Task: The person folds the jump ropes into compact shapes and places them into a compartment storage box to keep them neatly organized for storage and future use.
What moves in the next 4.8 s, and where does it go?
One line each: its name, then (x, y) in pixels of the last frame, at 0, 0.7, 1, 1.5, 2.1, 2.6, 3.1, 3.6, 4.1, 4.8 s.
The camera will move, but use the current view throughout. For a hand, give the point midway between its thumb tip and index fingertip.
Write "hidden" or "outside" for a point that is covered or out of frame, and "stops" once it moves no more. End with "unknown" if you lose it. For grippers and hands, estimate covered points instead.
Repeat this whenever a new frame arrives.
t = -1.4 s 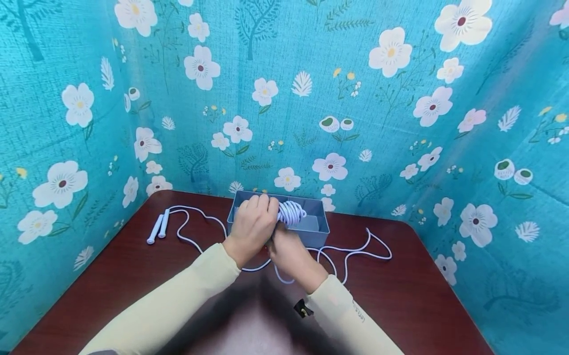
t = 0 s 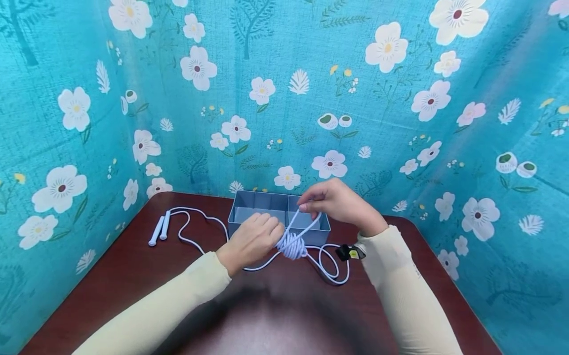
light blue jump rope: (292, 244) (286, 229) (283, 220) (279, 204) (279, 201) (283, 204) (282, 201) (286, 203) (293, 199) (297, 195)
left hand: (285, 233) (283, 223) (282, 215) (270, 200) (267, 196) (271, 205) (276, 210) (253, 208) (239, 211) (239, 216)
right hand: (305, 209) (310, 224) (309, 216) (292, 215) (289, 210) (291, 206) (296, 200) (303, 195) (306, 190) (309, 186)

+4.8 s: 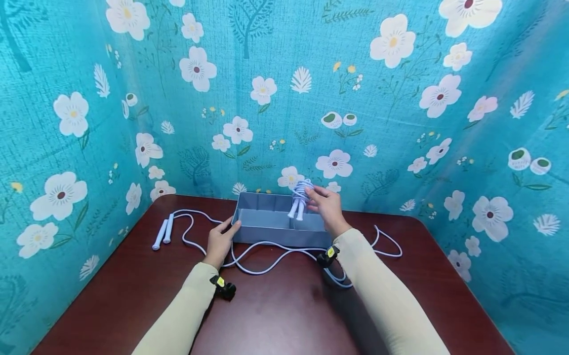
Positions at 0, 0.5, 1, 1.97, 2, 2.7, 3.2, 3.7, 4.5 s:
light blue jump rope: (300, 196) (302, 198) (302, 206) (300, 216) (300, 216) (300, 216) (300, 215) (306, 216) (306, 216)
left hand: (242, 218) (241, 219) (240, 219) (241, 218) (241, 219) (241, 218) (237, 217) (230, 216) (184, 224)
right hand: (313, 187) (313, 191) (312, 200) (310, 211) (310, 211) (309, 211) (312, 208) (312, 203) (317, 211)

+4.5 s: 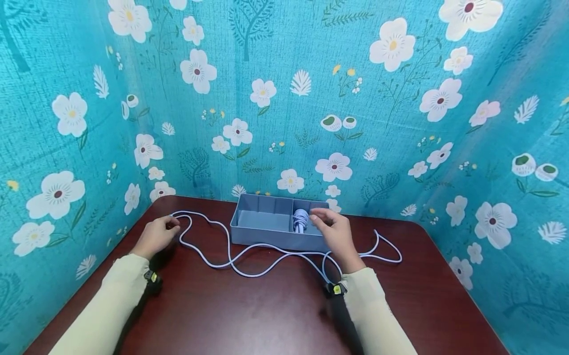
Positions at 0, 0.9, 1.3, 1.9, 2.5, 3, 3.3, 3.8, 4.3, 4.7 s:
light blue jump rope: (263, 273) (263, 273) (263, 274) (250, 264) (260, 249) (264, 255) (267, 255) (275, 253) (262, 232) (265, 201)
left hand: (182, 225) (168, 239) (170, 225) (206, 208) (255, 246) (267, 261) (272, 268) (264, 279) (232, 267) (238, 221)
right hand: (315, 214) (308, 222) (300, 223) (286, 209) (268, 233) (276, 240) (278, 242) (295, 246) (308, 227) (292, 220)

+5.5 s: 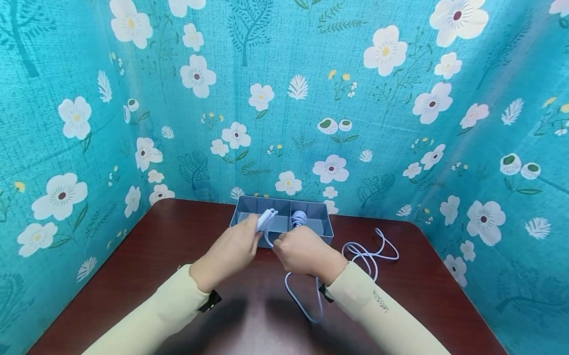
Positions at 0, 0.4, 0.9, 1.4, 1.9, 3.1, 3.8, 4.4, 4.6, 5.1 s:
light blue jump rope: (270, 241) (274, 228) (270, 225) (269, 241) (277, 254) (279, 226) (267, 243) (278, 245) stops
left hand: (265, 231) (268, 240) (263, 233) (265, 235) (276, 256) (272, 230) (265, 241) (273, 244) (280, 252) (275, 249)
right hand: (287, 251) (278, 251) (272, 247) (284, 239) (293, 221) (270, 258) (281, 246) (284, 235) stops

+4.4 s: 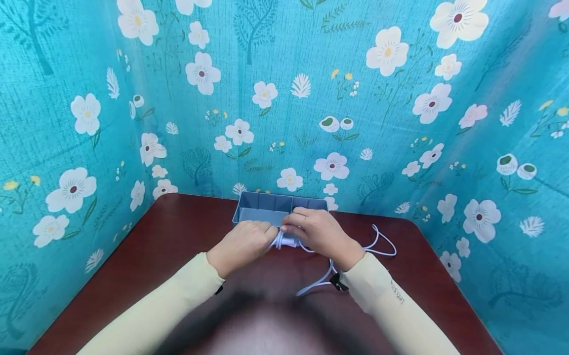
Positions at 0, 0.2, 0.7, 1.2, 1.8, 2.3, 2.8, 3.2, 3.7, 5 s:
light blue jump rope: (281, 240) (284, 242) (282, 242) (275, 223) (268, 207) (275, 219) (279, 230) (279, 233) (284, 237) (265, 207)
left hand: (276, 239) (283, 247) (278, 244) (275, 227) (263, 208) (267, 218) (273, 232) (276, 238) (281, 237) (262, 207)
right hand: (286, 230) (288, 230) (290, 233) (286, 232) (269, 253) (286, 232) (292, 220) (289, 222) (294, 218) (270, 238)

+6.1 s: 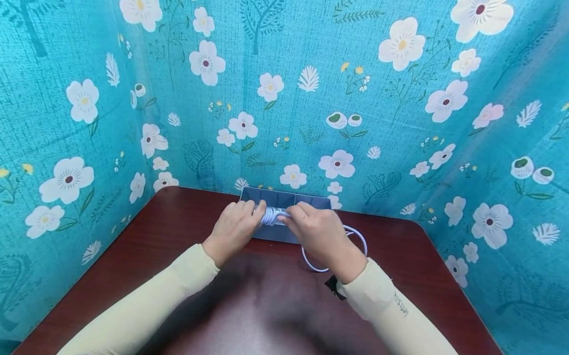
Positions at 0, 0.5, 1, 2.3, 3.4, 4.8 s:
light blue jump rope: (272, 216) (281, 230) (280, 230) (267, 209) (270, 220) (274, 239)
left hand: (266, 211) (276, 224) (276, 228) (263, 210) (265, 220) (276, 238)
right hand: (290, 220) (307, 209) (313, 214) (277, 248) (295, 227) (285, 228)

